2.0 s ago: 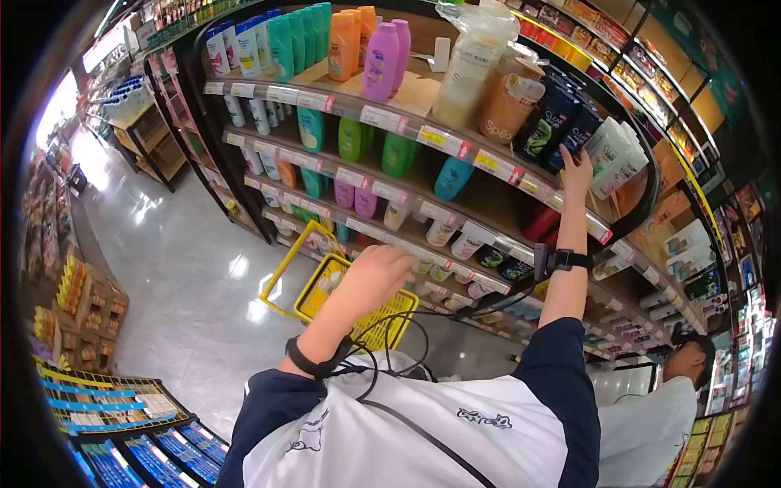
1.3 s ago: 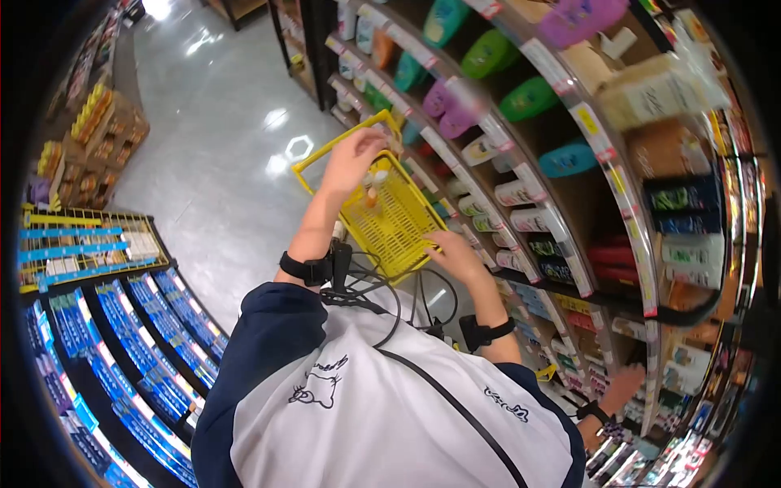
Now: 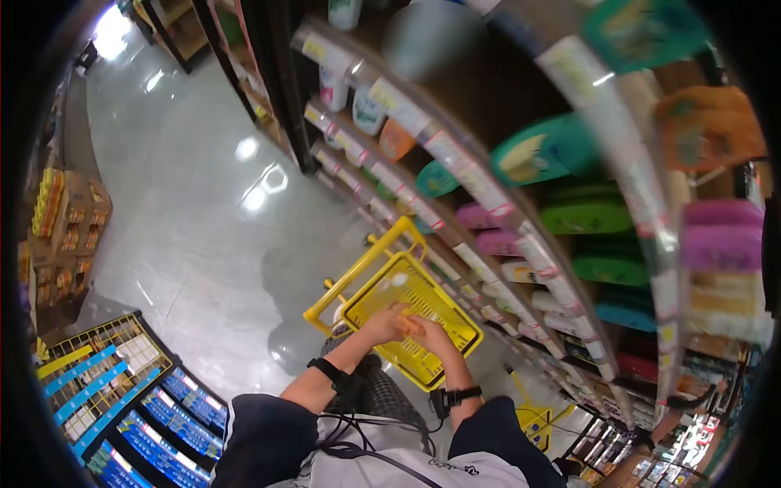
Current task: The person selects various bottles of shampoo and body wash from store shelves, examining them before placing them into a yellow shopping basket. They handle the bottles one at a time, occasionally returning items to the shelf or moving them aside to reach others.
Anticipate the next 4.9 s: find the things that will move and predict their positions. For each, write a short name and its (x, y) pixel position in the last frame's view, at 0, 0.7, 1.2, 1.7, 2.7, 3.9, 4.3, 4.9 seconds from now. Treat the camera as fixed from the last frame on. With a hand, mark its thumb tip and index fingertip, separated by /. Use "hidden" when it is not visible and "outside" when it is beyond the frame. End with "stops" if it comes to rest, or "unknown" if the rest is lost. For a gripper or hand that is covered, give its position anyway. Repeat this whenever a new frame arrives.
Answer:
orange shampoo bottle: (411, 327) outside hidden hidden (738, 176) (726, 164) stops
white Clear bottle with pink label: hidden hidden hidden hidden hidden (388, 315) (388, 315) (389, 283)
left hand: (404, 338)/(407, 307) outside unknown
right hand: (410, 333)/(408, 316) outside outside unknown

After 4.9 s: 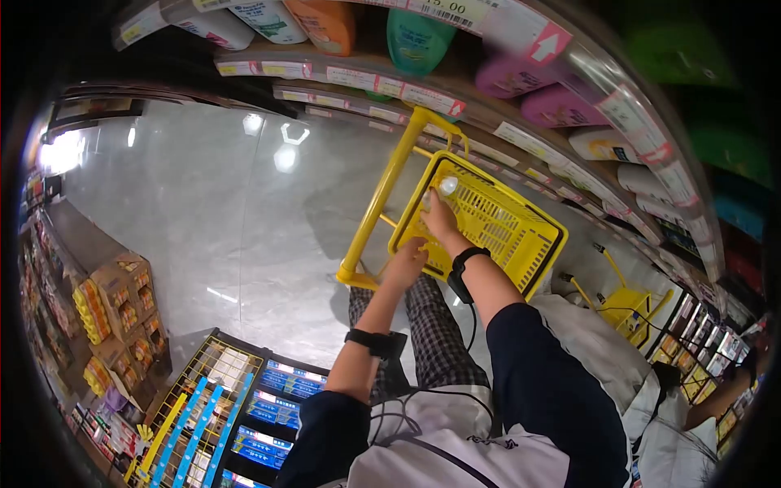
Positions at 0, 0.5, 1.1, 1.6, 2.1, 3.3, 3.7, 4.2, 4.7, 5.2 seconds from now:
white Clear bottle with pink label: (428, 203) (443, 235) outside hidden outside outside outside outside outside outside
left hand: (424, 251)/(423, 241) (422, 269)/(421, 251) outside unknown
right hand: (422, 212)/(431, 192) (441, 245)/(446, 228) outside unknown

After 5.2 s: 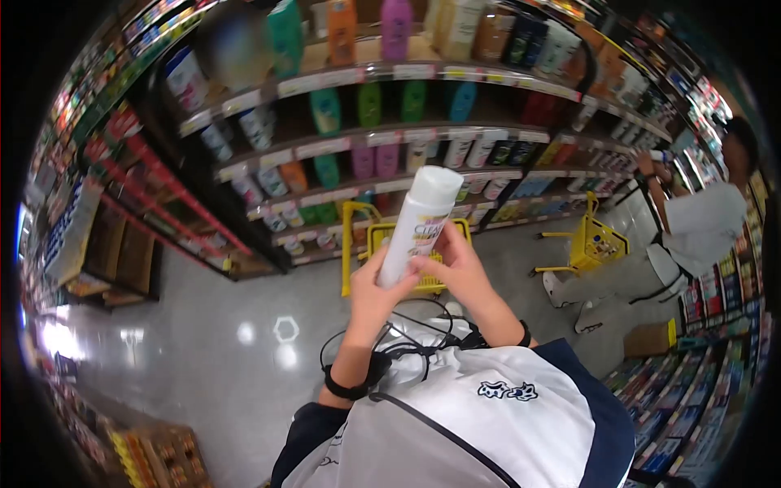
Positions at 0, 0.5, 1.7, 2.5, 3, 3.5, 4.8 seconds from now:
white Clear bottle with pink label: (419, 227) (547, 152) (572, 56) stops
white Clear bottle with green label: (386, 244) (386, 244) (386, 244) (386, 244) (386, 244) (383, 244) (546, 97)
left hand: (418, 276)/(400, 243) (534, 179)/(528, 145) (572, 88)/(567, 62) (407, 167)/(407, 161) (393, 247)/(392, 247) (387, 271)/(389, 270) (556, 115)/(543, 105)
right hand: (414, 263)/(423, 216) (536, 163)/(546, 145) (569, 62)/(577, 61) (508, 177)/(504, 176) (419, 245)/(415, 244) (378, 246)/(378, 242) (563, 114)/(560, 99)

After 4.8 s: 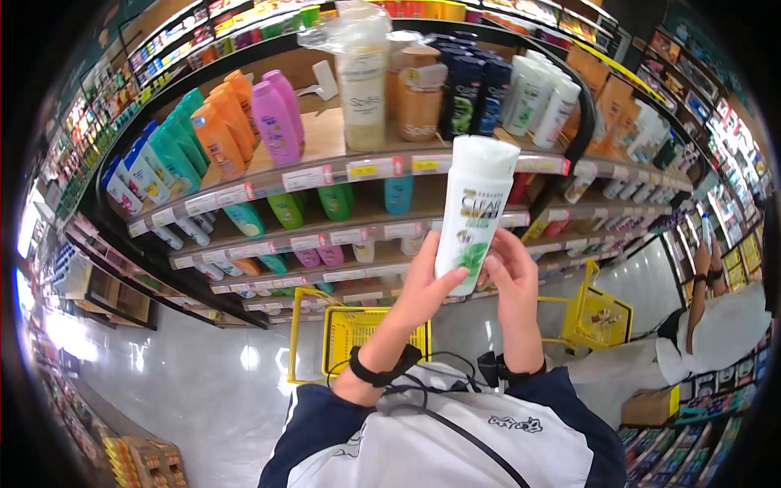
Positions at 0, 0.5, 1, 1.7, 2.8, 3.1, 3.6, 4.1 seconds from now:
white Clear bottle with green label: (473, 215) (542, 218) (553, 111) (529, 110) stops
teal blue shampoo bottle: (398, 195) (398, 195) (398, 195) (398, 195) (398, 190) (406, 183) (412, 213) (362, 293)
left hand: (465, 269)/(455, 242) (510, 252)/(500, 209) (495, 255)/(498, 230) (484, 261)/(479, 236) (405, 192)/(378, 177) (423, 189)/(386, 177) (427, 210)/(402, 211) (369, 292)/(351, 289)
right hand: (484, 261)/(490, 226) (513, 238)/(529, 211) (536, 116)/(556, 114) (519, 112)/(547, 108) (406, 200)/(409, 187) (417, 190)/(418, 179) (427, 219)/(424, 200) (382, 307)/(373, 293)

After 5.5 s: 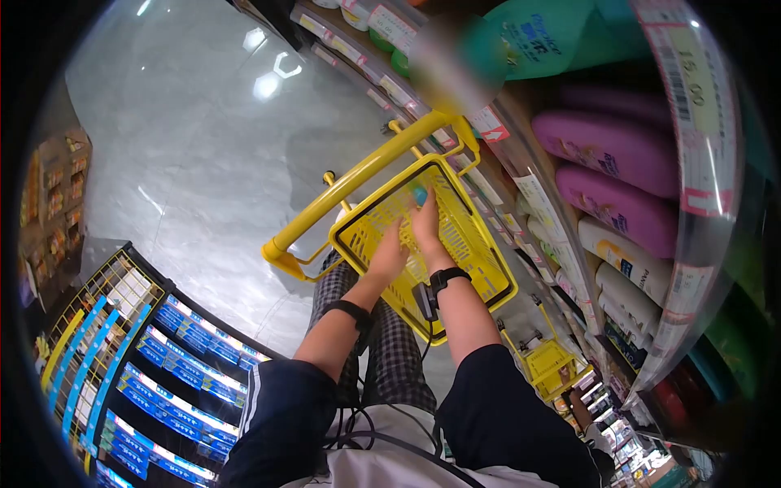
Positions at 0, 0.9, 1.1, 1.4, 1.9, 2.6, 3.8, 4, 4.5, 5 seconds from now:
teal blue shampoo bottle: (705, 364) (705, 364) (709, 364) (696, 384) (616, 433) (401, 242) (403, 212) stops
left hand: (405, 247)/(400, 217) (659, 419)/(688, 420) (679, 389)/(711, 377) (659, 411)/(691, 405) (602, 427)/(627, 430) (388, 286)/(376, 255) (510, 338)/(534, 333) (645, 487)/(653, 484) unknown
right hand: (408, 197)/(428, 185) (687, 397)/(696, 395) (700, 371)/(710, 365) (684, 389)/(698, 386) (608, 428)/(633, 432) (402, 253)/(411, 241) (494, 306)/(493, 291) (561, 398)/(573, 381) (539, 446)/(548, 441) (558, 450)/(568, 441)

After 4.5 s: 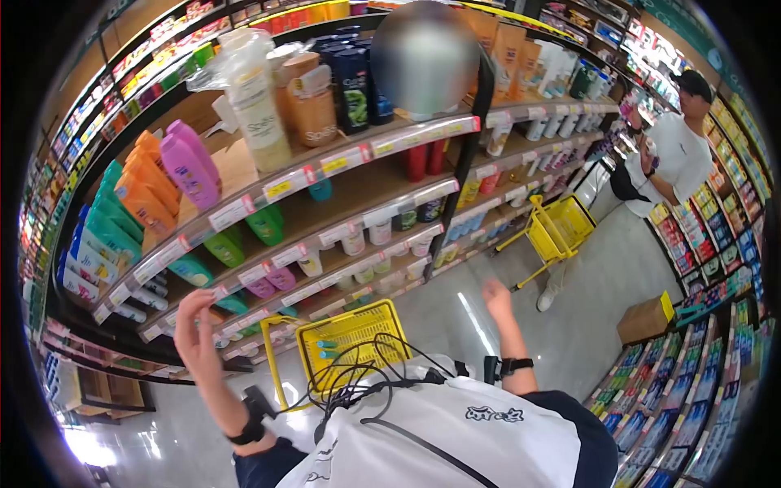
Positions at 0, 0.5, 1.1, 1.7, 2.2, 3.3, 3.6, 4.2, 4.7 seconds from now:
dark green shampoo bottle: (266, 226) (266, 226) (267, 227) (266, 219) (282, 263) (326, 367) (323, 363) (299, 360) hidden
left hand: (206, 311)/(208, 299) (300, 338)/(299, 325) (255, 253)/(245, 238) (261, 231)/(253, 212) (276, 277)/(266, 252) (325, 385)/(322, 381) (325, 387)/(325, 384) (291, 361)/(290, 354) (223, 263)/(202, 256)
right hand: (484, 290)/(487, 279) (421, 289)/(418, 279) (273, 231)/(272, 214) (259, 226)/(265, 208) (274, 278)/(271, 254) (330, 370)/(326, 364) (324, 366)/(319, 364) (306, 357)/(302, 353) (225, 251)/(229, 230)

